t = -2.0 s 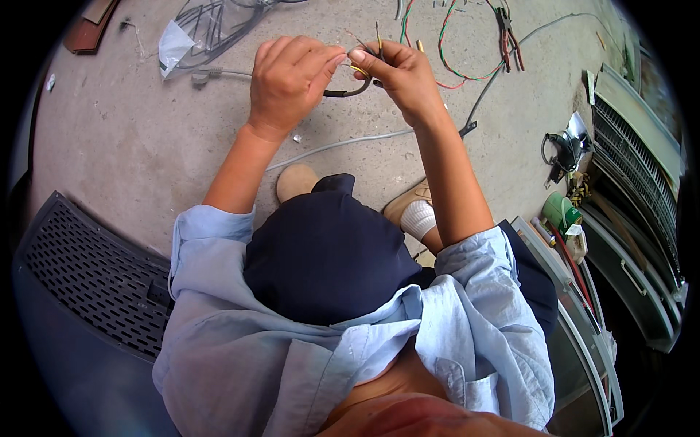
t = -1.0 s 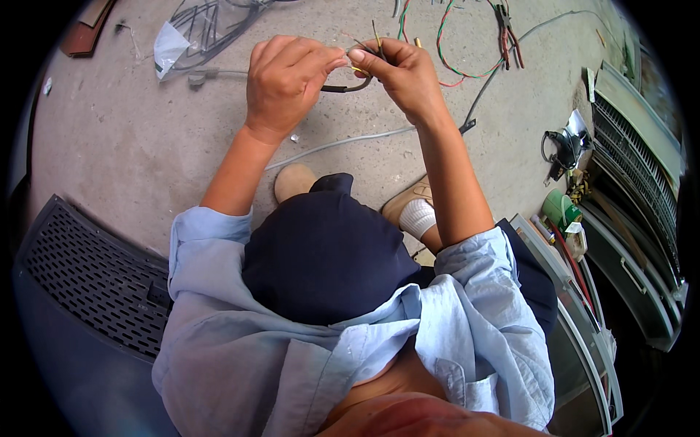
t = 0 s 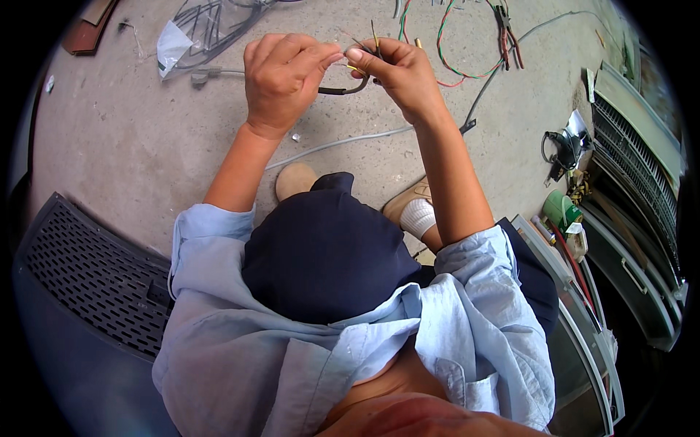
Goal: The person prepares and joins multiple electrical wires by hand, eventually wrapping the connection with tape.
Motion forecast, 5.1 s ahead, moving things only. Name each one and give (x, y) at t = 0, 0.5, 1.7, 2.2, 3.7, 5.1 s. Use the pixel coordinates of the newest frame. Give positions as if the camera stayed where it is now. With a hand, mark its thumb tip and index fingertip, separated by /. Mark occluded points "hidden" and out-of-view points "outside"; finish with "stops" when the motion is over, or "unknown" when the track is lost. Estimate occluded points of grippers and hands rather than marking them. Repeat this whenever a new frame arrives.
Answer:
short grey power cord with plug and black sleeve: (330, 91) (332, 85) (333, 88) (335, 79) (261, 97) (260, 83)
left hand: (334, 57)/(334, 48) (335, 51)/(334, 41) (338, 53)/(339, 47) (340, 43)/(351, 52) (359, 58)/(353, 49) (356, 60)/(348, 53)
right hand: (348, 54)/(348, 55) (355, 48)/(354, 48) (356, 51)/(353, 55) (365, 48)/(365, 47) (374, 56)/(373, 48) (367, 56)/(368, 49)

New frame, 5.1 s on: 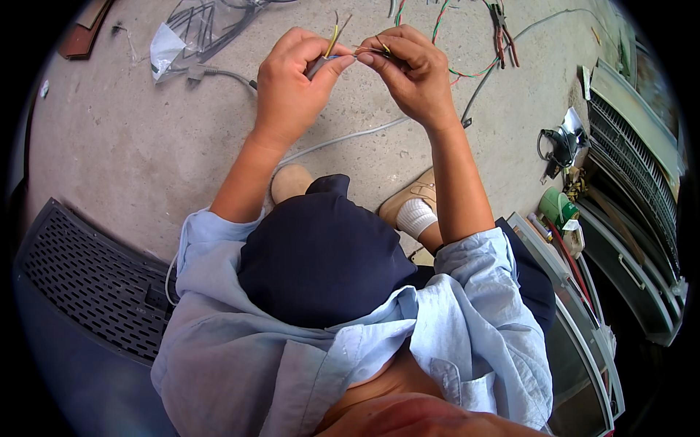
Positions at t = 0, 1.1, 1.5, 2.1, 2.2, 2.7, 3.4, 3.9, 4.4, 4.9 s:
right hand: (361, 56)/(362, 49) (378, 52)/(376, 46) (370, 57)/(370, 52) (369, 61)/(368, 52) (369, 60)/(368, 52) (368, 62)/(370, 54) (369, 64)/(369, 56) (367, 57)/(365, 52) (366, 64)/(366, 57) (361, 63)/(363, 57)

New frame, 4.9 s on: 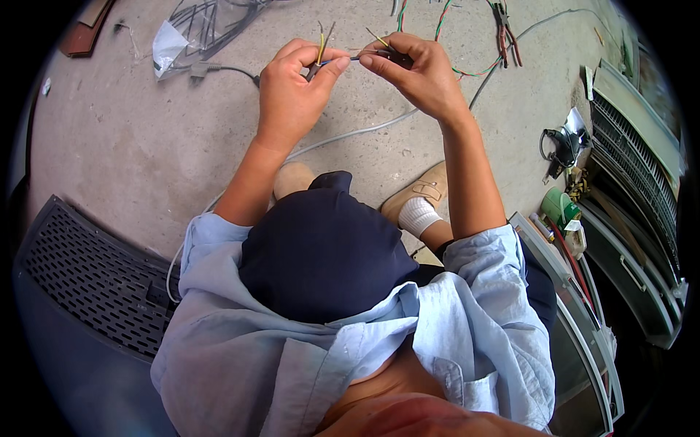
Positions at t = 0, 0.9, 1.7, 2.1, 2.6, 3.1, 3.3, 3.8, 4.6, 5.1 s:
short grey power cord with plug and black sleeve: (256, 80) (256, 82) (256, 84) (257, 84) (257, 84) (298, 114) (299, 117) (299, 117) (314, 120) (315, 118)
left hand: (344, 61)/(340, 56) (347, 69)/(342, 63) (349, 72)/(345, 64) (351, 73)/(347, 64) (347, 66)/(342, 62) (347, 46)/(355, 56) (369, 50)/(369, 63) (375, 52)/(380, 67) (366, 58)/(375, 70) (365, 62)/(373, 73)
right hand: (364, 61)/(366, 55) (366, 63)/(365, 60) (366, 65)/(362, 61) (366, 64)/(365, 63) (362, 63)/(364, 62) (384, 50)/(387, 59) (381, 43)/(383, 51) (392, 54)/(387, 45) (382, 42)/(377, 48) (386, 40)/(388, 52)

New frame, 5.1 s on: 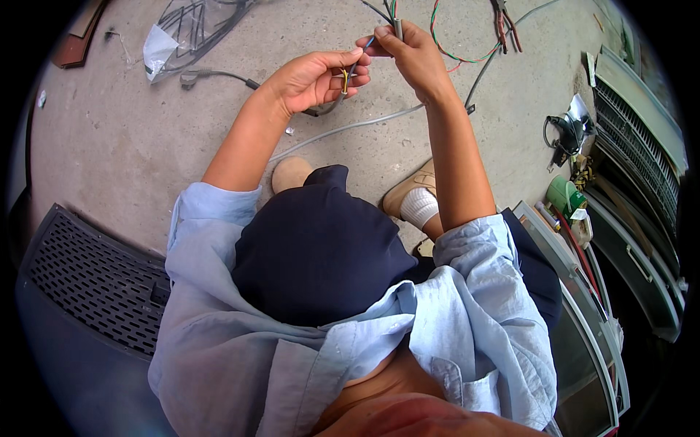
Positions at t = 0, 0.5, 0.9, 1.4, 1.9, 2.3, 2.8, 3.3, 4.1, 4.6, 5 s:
short grey power cord with plug and black sleeve: (311, 111) (312, 110) (312, 110) (263, 88) (273, 71) (303, 76) (303, 76) (303, 76) (261, 88) (282, 102) (287, 109)
long grey three-core cable: (359, 125) (359, 123) (359, 124) (376, 122) (373, 115) (383, 112) (383, 112) (383, 112) (383, 112) (327, 134) (321, 127)
green and white lighter: hidden hidden hidden hidden hidden outside outside outside (438, 21) (334, 49) (324, 30)
left hand: (357, 51)/(366, 63) (358, 52)/(366, 63) (356, 50)/(366, 64) (361, 58)/(362, 56) (379, 50)/(377, 47) (419, 362)/(417, 299) (352, 305)/(362, 278) (373, 337)/(370, 316) (365, 50)/(343, 36) (289, 53)/(289, 50) (278, 66)/(279, 61)
right hand: (377, 28)/(380, 40) (380, 27)/(376, 34) (380, 27)/(384, 39) (448, 52)/(461, 26) (573, 283)/(573, 246) (578, 257)/(570, 249) outside outside (403, 36)/(414, 41) (324, 22)/(305, 30) (303, 29)/(307, 31)

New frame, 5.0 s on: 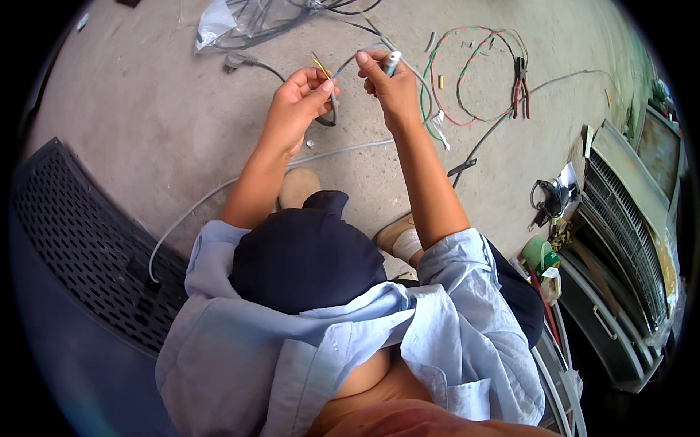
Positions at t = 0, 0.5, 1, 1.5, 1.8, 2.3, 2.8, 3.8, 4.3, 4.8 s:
short grey power cord with plug and black sleeve: (325, 122) (329, 123) (317, 130) (312, 139) stops
long grey three-core cable: (350, 149) (353, 146) (339, 150) (334, 153) (333, 152) (333, 153) stops
green and white lighter: (389, 67) (380, 81) (342, 89) (336, 95) (336, 97) (332, 100) (331, 101) (336, 88) stops
left hand: (329, 81)/(330, 77) (333, 78)/(334, 75) (319, 90)/(316, 83) (309, 96)/(305, 88) (306, 97)/(303, 90) (304, 97)/(291, 84) (305, 98)/(290, 84) (304, 100)/(294, 88) stops
right hand: (361, 55)/(359, 58) (377, 71)/(357, 74) (341, 73)/(321, 100) (333, 78)/(317, 106) (334, 79)/(318, 107) (330, 82)/(315, 111) (328, 84)/(315, 113) (331, 74)/(317, 101) stops

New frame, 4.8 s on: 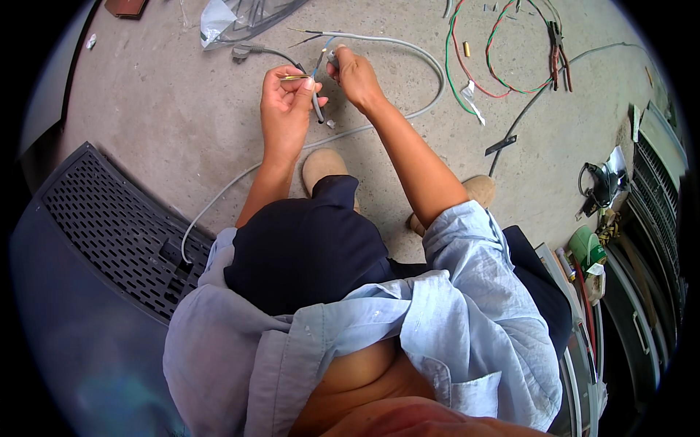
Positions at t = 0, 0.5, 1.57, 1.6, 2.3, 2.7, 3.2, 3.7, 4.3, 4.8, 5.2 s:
short grey power cord with plug and black sleeve: (320, 119) (319, 119) (318, 118) (318, 118) (318, 118) (318, 118) (317, 120) (312, 119) (301, 108) (317, 82) (305, 97)
long grey three-core cable: (352, 131) (352, 131) (351, 133) (351, 133) (350, 133) (350, 133) (352, 133) (356, 132) (378, 125) (400, 122) (386, 124)
green and white lighter: (332, 61) (331, 64) (325, 72) (325, 72) (330, 60) (329, 69) (345, 58) (410, 18) stops
right hand: (340, 48)/(331, 76) (339, 51)/(331, 80) (331, 60)/(326, 87) (330, 60)/(326, 87) (340, 46)/(328, 75) (337, 56)/(330, 83) (361, 45)/(339, 67) (401, 16)/(408, 6) (399, 36)/(387, 9) (449, 4)/(438, 10) (428, 20)/(407, 21)

